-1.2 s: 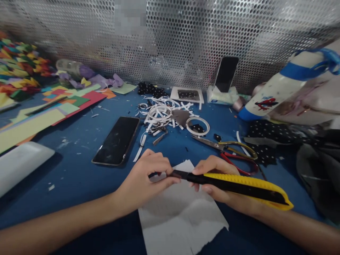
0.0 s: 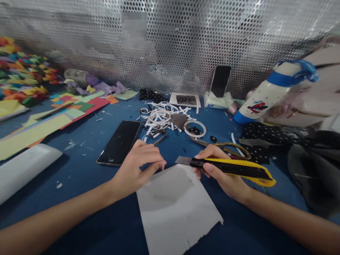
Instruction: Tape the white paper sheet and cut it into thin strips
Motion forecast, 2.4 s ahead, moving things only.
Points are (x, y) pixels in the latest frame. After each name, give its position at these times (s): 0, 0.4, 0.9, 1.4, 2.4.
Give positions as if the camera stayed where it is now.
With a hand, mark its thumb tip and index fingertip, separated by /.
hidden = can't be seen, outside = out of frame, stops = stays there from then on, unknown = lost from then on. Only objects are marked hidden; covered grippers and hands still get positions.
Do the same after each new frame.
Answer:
yellow and black utility knife: (228, 167) (234, 166) (241, 162) (242, 163) (234, 157)
white paper sheet: (176, 210) (176, 210) (176, 210) (187, 198) (182, 186)
left hand: (165, 159)/(162, 172) (161, 140)/(160, 144) (165, 154)/(181, 154) (177, 215)/(185, 191) (172, 192)/(185, 187)
right hand: (204, 165)/(201, 162) (205, 157)/(203, 156) (211, 148)/(206, 145) (199, 155)/(199, 155) (197, 156)/(199, 155)

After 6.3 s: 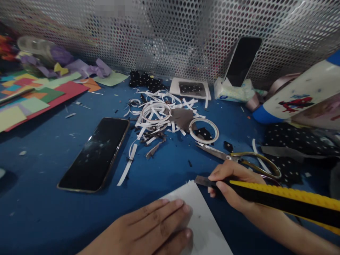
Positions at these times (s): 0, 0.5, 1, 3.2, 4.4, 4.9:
yellow and black utility knife: hidden (276, 196) (274, 203) (274, 196) (292, 204) (288, 205)
white paper sheet: hidden hidden (188, 231) hidden outside outside

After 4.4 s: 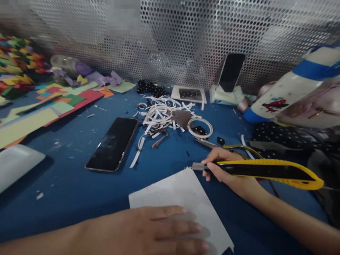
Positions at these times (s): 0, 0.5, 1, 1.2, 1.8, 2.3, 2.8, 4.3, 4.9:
yellow and black utility knife: (258, 171) (255, 171) (248, 171) (249, 171) (245, 164) (245, 165) (244, 166) (250, 179) (249, 177)
white paper sheet: (181, 214) (178, 221) (161, 219) (160, 218) (161, 214) (161, 214) (162, 215) (160, 217) (160, 219)
thin white tape backing strip: hidden hidden hidden hidden hidden hidden (184, 177) (177, 212) (193, 248)
left hand: outside outside outside (172, 234)/(189, 218) (167, 212)/(189, 205) (167, 213)/(189, 206) (166, 211)/(189, 205) (164, 211)/(186, 201) outside/(197, 247)
right hand: (205, 163)/(207, 167) (212, 161)/(201, 166) (213, 159)/(200, 166) (211, 158)/(203, 160) (212, 157)/(209, 166) (212, 159)/(210, 170) (211, 163)/(211, 174) (215, 193)/(217, 202) (212, 184)/(214, 193)

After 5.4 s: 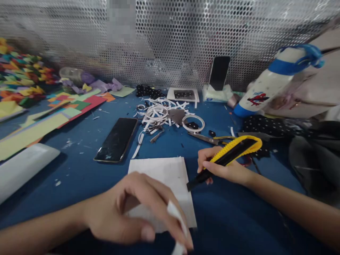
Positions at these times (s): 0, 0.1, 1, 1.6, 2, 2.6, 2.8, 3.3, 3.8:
yellow and black utility knife: (227, 157) (226, 158) (227, 159) (227, 159) (227, 159) (226, 159) (228, 159) (238, 149) (236, 151)
white paper sheet: (158, 192) (158, 192) (158, 192) (158, 192) (158, 192) (158, 192) (158, 192) (162, 207) (160, 197)
thin white tape backing strip: (180, 227) (172, 155) hidden hidden hidden hidden hidden hidden hidden
gray fabric scrap: (177, 115) (177, 115) (177, 115) (177, 116) (180, 100) (217, 123) stops
left hand: (165, 241)/(198, 244) (171, 181)/(183, 180) (163, 107)/(164, 105) (181, 107)/(180, 101) (179, 92)/(177, 93) (209, 110)/(213, 106) (189, 145)/(186, 146) (160, 180)/(175, 169) (169, 192)/(183, 179)
right hand: (198, 166)/(203, 173) (199, 165)/(202, 173) (201, 166)/(203, 174) (201, 167)/(203, 173) (201, 166)/(203, 173) (201, 167)/(203, 174) (200, 166)/(203, 173) (213, 146)/(210, 155) (205, 143)/(202, 152)

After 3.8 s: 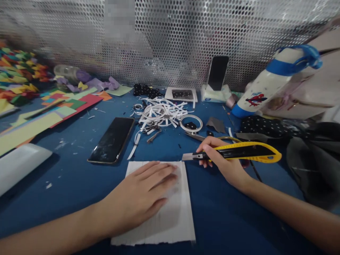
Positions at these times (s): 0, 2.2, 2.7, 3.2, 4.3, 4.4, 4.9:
yellow and black utility knife: (234, 152) (220, 146) (220, 145) (222, 146) (220, 149) (221, 151) (225, 149)
white paper sheet: (155, 201) hidden hidden (155, 191) (155, 191) (155, 191) (156, 198)
right hand: (202, 144)/(199, 153) (201, 143)/(199, 152) (199, 144)/(198, 153) (201, 144)/(198, 152) (194, 155)/(195, 166) (194, 159)/(195, 169) (196, 152)/(196, 162)

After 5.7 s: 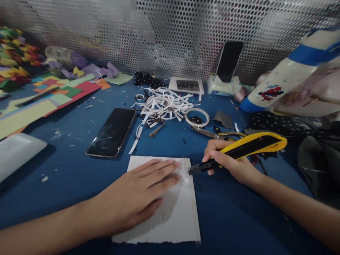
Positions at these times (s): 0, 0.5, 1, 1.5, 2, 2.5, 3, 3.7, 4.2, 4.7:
yellow and black utility knife: (240, 151) (239, 155) (245, 159) (240, 161) (238, 168) (240, 179) (241, 183) (244, 169) (242, 172) (244, 173)
thin white tape backing strip: (185, 176) (186, 188) (198, 202) (194, 204) (199, 220) (200, 241) (206, 240) (192, 247) (197, 147) hidden
left hand: (156, 193)/(182, 180) (157, 193)/(182, 179) (158, 194)/(182, 180) (158, 195)/(181, 180) (159, 196)/(182, 180) (160, 195)/(182, 180) (159, 194)/(182, 181) outside/(175, 253) (189, 153)/(189, 155) (177, 137)/(186, 132)
right hand: (207, 151)/(207, 163) (205, 162)/(205, 172) (210, 165)/(209, 176) (206, 169)/(207, 181) (203, 184)/(205, 193) (202, 200)/(205, 210) (204, 206)/(207, 218) (205, 175)/(207, 188) (206, 176)/(209, 189) (208, 179)/(209, 190)

